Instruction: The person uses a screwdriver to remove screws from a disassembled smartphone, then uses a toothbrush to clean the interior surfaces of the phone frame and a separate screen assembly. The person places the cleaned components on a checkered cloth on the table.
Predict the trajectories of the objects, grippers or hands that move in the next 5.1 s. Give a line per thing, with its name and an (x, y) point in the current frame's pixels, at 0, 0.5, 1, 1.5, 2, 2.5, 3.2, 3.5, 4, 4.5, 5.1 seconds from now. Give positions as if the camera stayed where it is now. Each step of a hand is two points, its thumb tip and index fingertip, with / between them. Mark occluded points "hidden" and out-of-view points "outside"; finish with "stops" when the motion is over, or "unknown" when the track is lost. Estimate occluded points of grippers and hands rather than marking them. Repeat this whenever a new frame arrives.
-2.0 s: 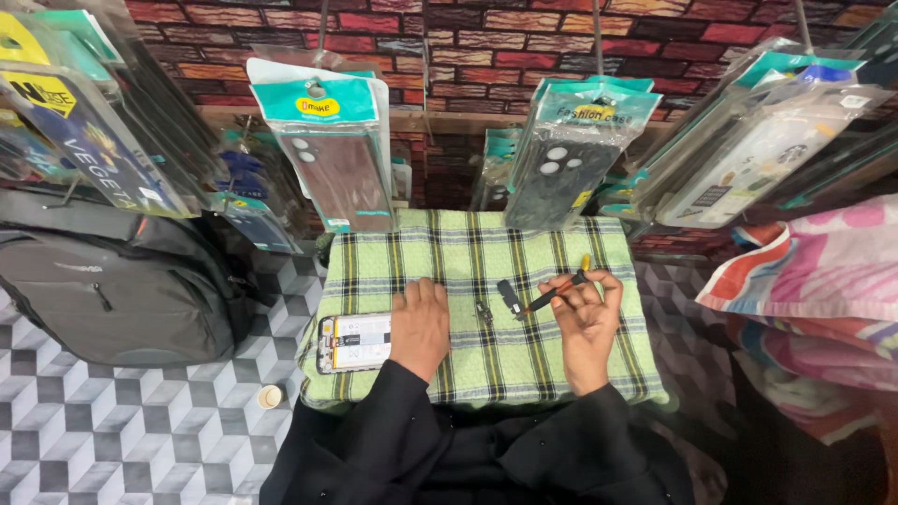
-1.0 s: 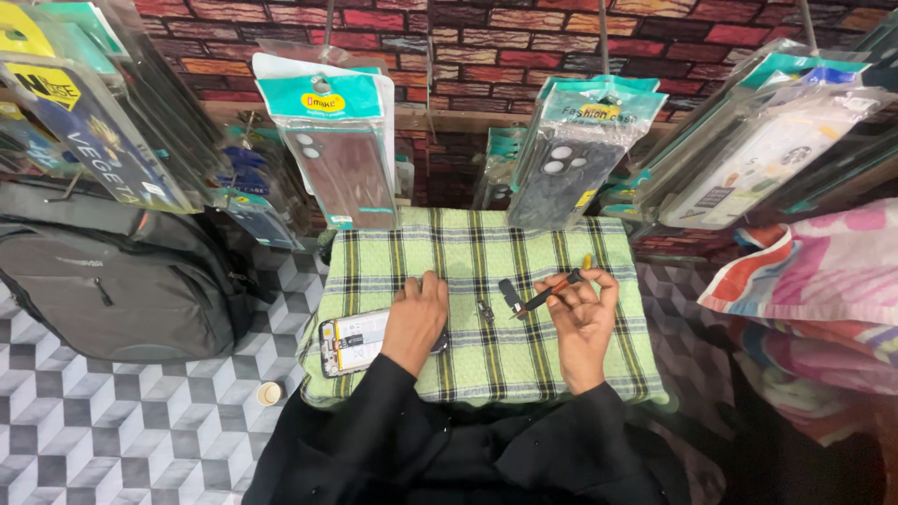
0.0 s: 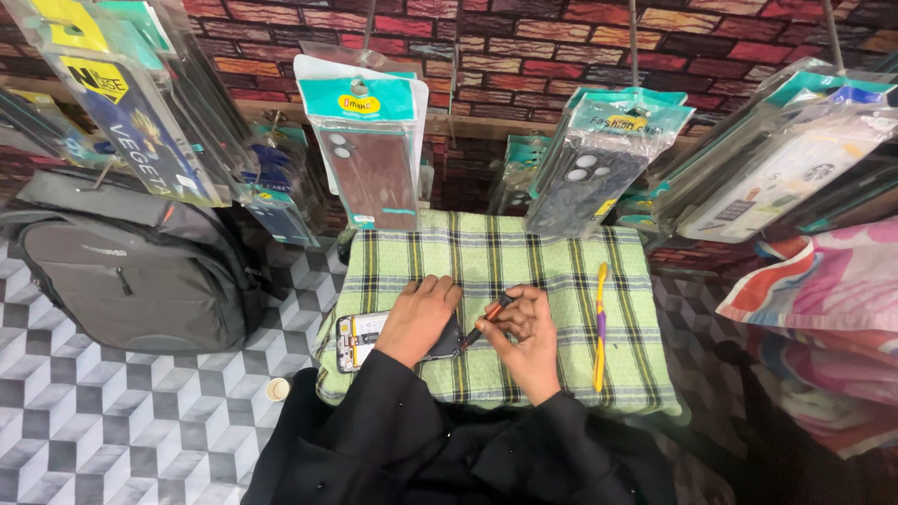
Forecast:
opened smartphone frame: (396, 339) (384, 342) (385, 348) (391, 337) (390, 341) (402, 340) (417, 330) (419, 331) (429, 327) (427, 326) (398, 333)
black and orange screwdriver: (484, 321) (470, 298) (443, 304) (461, 319) hidden hidden (524, 301) (531, 305) (534, 297) (512, 304) (480, 304)
black motherboard cover plate: (445, 338) (433, 336) (433, 344) (439, 349) (437, 355) (450, 353) (464, 341) (466, 341) (477, 318) (476, 315) (445, 312)
white phone battery: (370, 339) (354, 345) (351, 350) (365, 329) (362, 332) (374, 331) (391, 319) (393, 320) (402, 330) (399, 333) (366, 345)
left hand: (444, 308)/(452, 295) (429, 314)/(427, 300) (427, 339)/(424, 316) (432, 344)/(440, 321) (431, 351)/(439, 327) (442, 348)/(449, 324) (461, 372)/(470, 317) (467, 372)/(472, 319) (477, 351)/(469, 292) (473, 345)/(463, 294) (447, 342)/(424, 299)
right hand: (482, 325)/(508, 294) (473, 308)/(458, 294) (441, 322)/(441, 312) (460, 331)/(456, 321) (456, 342)/(452, 328) (472, 341)/(467, 326) (523, 309)/(528, 304) (534, 302)/(531, 295) (533, 302)/(559, 267) (508, 311)/(536, 288) (477, 308)/(504, 285)

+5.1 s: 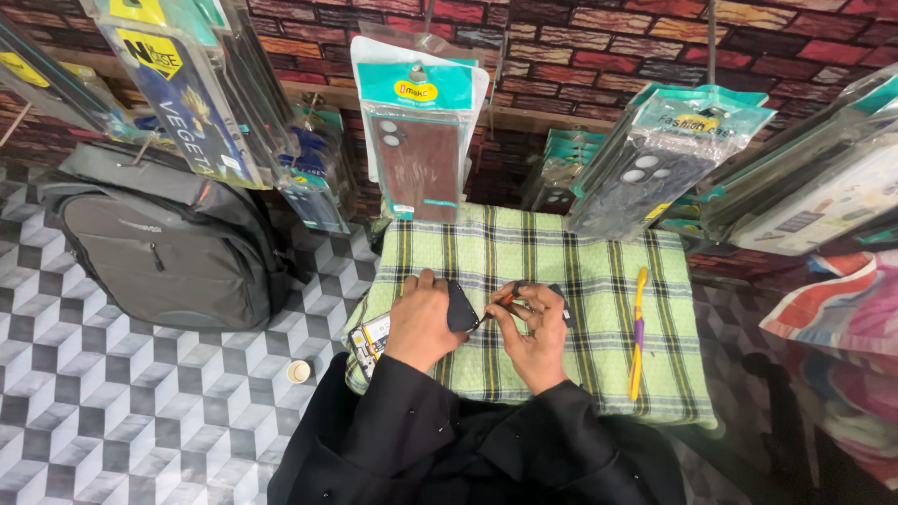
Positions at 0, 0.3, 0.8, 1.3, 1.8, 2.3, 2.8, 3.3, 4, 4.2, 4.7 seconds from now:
opened smartphone frame: (413, 325) (399, 327) (397, 327) (394, 329) (383, 327) (371, 320) (362, 321) (361, 315) stops
black and orange screwdriver: (498, 304) (485, 305) (482, 301) (478, 305) (471, 304) (461, 296) (451, 297) (435, 375) (451, 382) (446, 385) (474, 304)
black motherboard cover plate: (462, 309) (449, 309) (449, 309) (442, 311) (433, 309) (424, 304) (418, 305) (415, 298) (423, 299) stops
white phone battery: (380, 334) (364, 338) (364, 338) (356, 339) (347, 337) (336, 330) (326, 330) (326, 324) (334, 322) stops
left hand: (461, 339)/(442, 294) (450, 342)/(430, 297) (449, 340)/(427, 300) (435, 317)/(421, 288) (414, 303)/(416, 288) (426, 337)/(406, 291) (420, 332)/(397, 281) (415, 325)/(397, 285) (420, 323)/(406, 278) (420, 322)/(410, 259) (421, 321)/(417, 254)
right hand: (495, 309)/(524, 288) (482, 310)/(511, 291) (479, 307)/(501, 287) (473, 321)/(496, 300) (479, 309)/(493, 291) (470, 304)/(484, 285) (456, 300)/(476, 281) (456, 306)/(446, 300) (447, 352)/(437, 348) (455, 410)/(440, 373) (471, 316)/(469, 306)

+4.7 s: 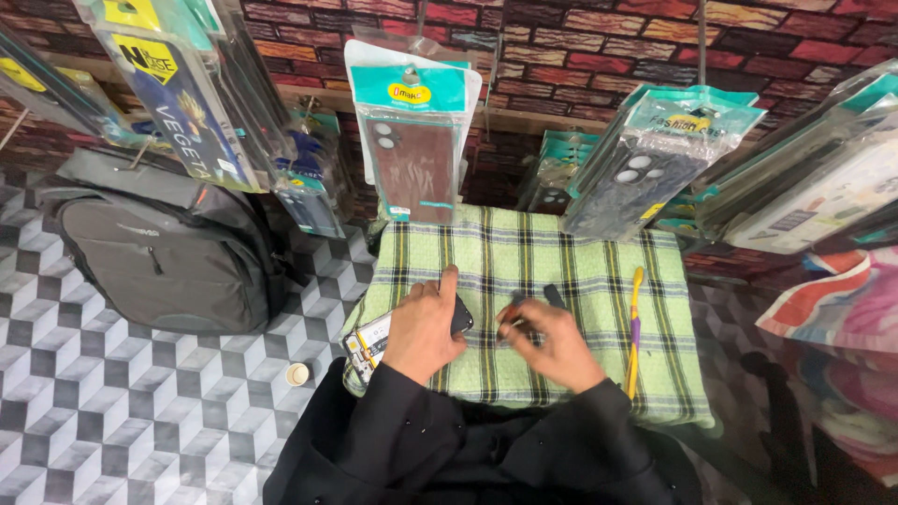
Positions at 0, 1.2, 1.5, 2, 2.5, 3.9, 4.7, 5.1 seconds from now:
opened smartphone frame: (407, 332) (406, 322) (406, 322) (406, 322) (406, 322) (443, 313) (455, 318) (464, 316)
black and orange screwdriver: (511, 318) (534, 292) (529, 298) (530, 300) (546, 293) (584, 281) (498, 295) (505, 291)
black motherboard cover plate: (460, 316) (516, 294) (530, 301) (536, 298) (542, 289) (562, 285) (579, 290) (579, 290)
phone motherboard: hidden (444, 289) (444, 289) (444, 289) (444, 289) (449, 270) (451, 275) (461, 274)
white phone battery: (377, 338) (397, 327) (397, 327) (397, 327) (397, 327) (450, 314) (462, 325) (470, 326)
left hand: (455, 335)/(451, 269) (493, 314)/(529, 282) (495, 319)/(529, 284) (489, 317)/(525, 286) (501, 304)/(522, 275) (467, 310)/(420, 256) (471, 319)/(438, 264) (478, 319)/(457, 272)
right hand: (506, 330)/(504, 320) (523, 313)/(522, 291) (524, 319)/(517, 295) (528, 320)/(520, 292) (530, 301)/(536, 290) (574, 293)/(583, 270) (477, 300)/(486, 292) (489, 296)/(490, 296)

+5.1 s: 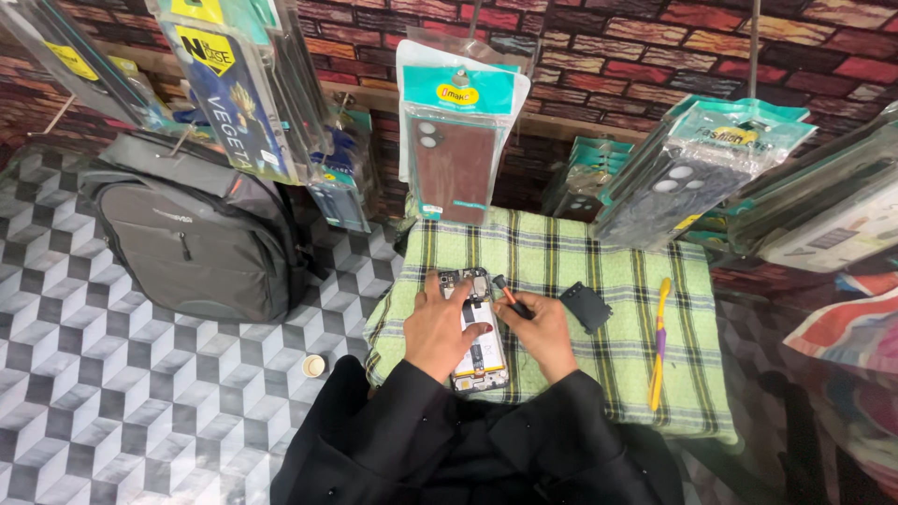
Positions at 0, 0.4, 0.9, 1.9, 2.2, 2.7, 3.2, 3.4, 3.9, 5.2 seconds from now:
opened smartphone frame: (473, 328) (479, 330) (484, 334) (491, 343) stops
black and orange screwdriver: (515, 303) (520, 301) (535, 298) (615, 301) (615, 306) (577, 302) (503, 311) (494, 313) (489, 326) (509, 309)
white phone battery: (478, 339) (487, 342) (493, 347) (496, 358) stops
left hand: (486, 331)/(467, 282) (492, 334)/(473, 283) (498, 337)/(478, 285) (452, 292)/(457, 280) (452, 286)/(457, 278) (438, 287)/(442, 272) (446, 292)/(451, 268) (453, 294)/(456, 271) (459, 295)/(461, 272) (464, 295)/(467, 270)
right hand: (498, 308)/(499, 307) (501, 308)/(500, 308) (518, 306)/(514, 300) (594, 303)/(596, 291) (598, 308)/(597, 297) (562, 306)/(561, 291) (472, 324)/(488, 318) (461, 329)/(492, 319) (476, 325)/(485, 313) (494, 310)/(508, 308)

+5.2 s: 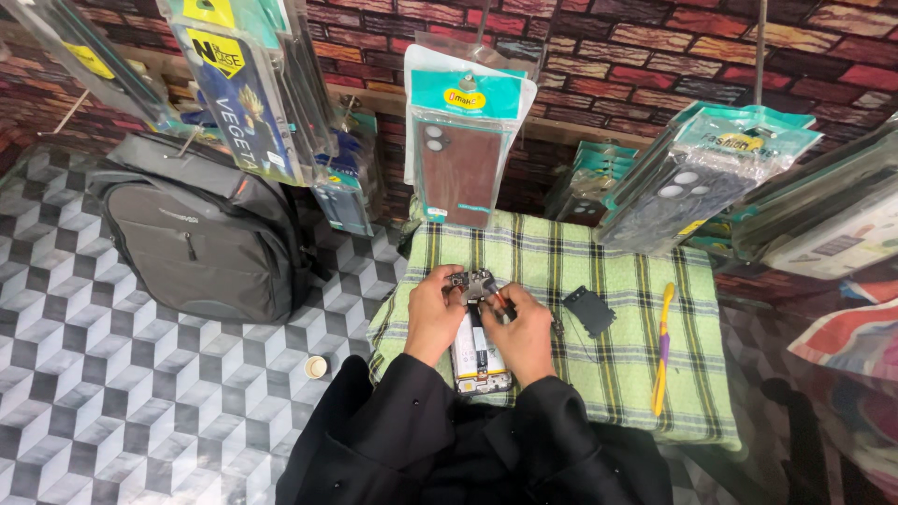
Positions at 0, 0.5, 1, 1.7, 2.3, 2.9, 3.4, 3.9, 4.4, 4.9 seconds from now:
opened smartphone frame: (477, 332) (477, 332) (477, 332) (477, 332) (477, 332) (477, 332) (490, 328) stops
black and orange screwdriver: (500, 304) (509, 302) (539, 297) (601, 307) (598, 309) (517, 340) (507, 306) (510, 288) (480, 282) (471, 283)
phone motherboard: (473, 285) (473, 282) (482, 273) (573, 309) (571, 306) (596, 297) stops
white phone battery: (476, 345) (476, 345) (476, 345) (476, 345) (476, 345) (476, 345) (476, 345) (499, 337) (491, 338) (477, 333)
left hand: (456, 290)/(459, 266) (454, 288)/(458, 264) (466, 283)/(470, 254) (502, 299)/(512, 268) (455, 319)/(459, 293) (458, 351)/(470, 316) (475, 366)/(493, 363) (475, 371)/(495, 358) (482, 375)/(498, 364) (483, 378)/(499, 367)
right hand: (485, 306)/(498, 304) (493, 305)/(506, 307) (520, 301)/(522, 285) (581, 310)/(587, 296) (583, 315)/(593, 301) (503, 357)/(505, 329) (497, 316)/(501, 295) (489, 297)/(497, 249) (476, 307)/(470, 252) (462, 304)/(459, 267)

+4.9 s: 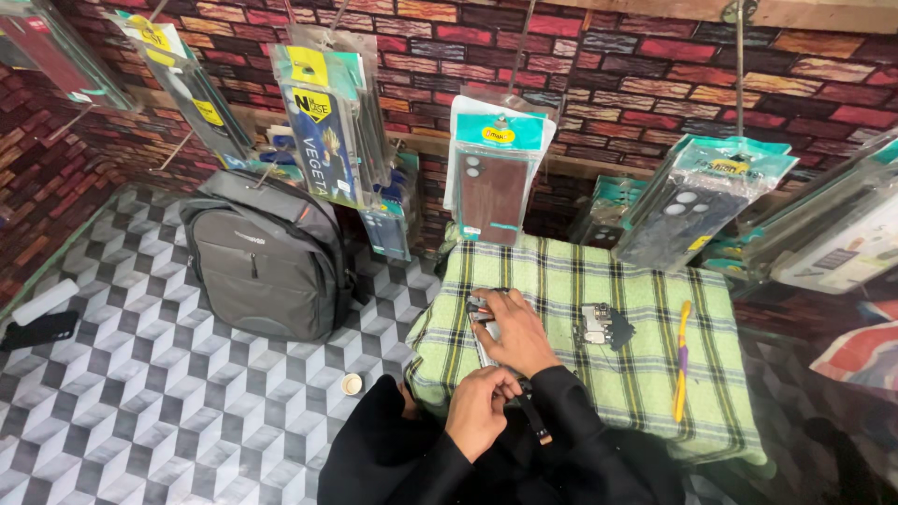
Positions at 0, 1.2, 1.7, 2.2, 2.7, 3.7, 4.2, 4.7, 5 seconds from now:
opened smartphone frame: (498, 344) (515, 341) (518, 335) (515, 337) (515, 336) (508, 340) stops
black and orange screwdriver: (485, 309) (604, 340) (611, 349) (608, 341) (595, 348) stops
white phone battery: (485, 344) (561, 344) (587, 333) (582, 320) stops
left hand: (496, 402)/(512, 391) (494, 388)/(503, 380) (505, 371)/(493, 331) (511, 372)/(488, 334) (535, 359)/(520, 332) (564, 393)/(574, 422) (554, 417)/(566, 422) (549, 385)/(537, 394) (491, 359)/(468, 334)
right hand: (476, 328)/(474, 292) (580, 333)/(580, 318) (599, 320)/(609, 306) (603, 343)/(610, 310) (576, 347)/(579, 338) (522, 431)/(528, 429) (557, 422)/(529, 442) (639, 369)/(641, 367) (659, 365)/(673, 345)

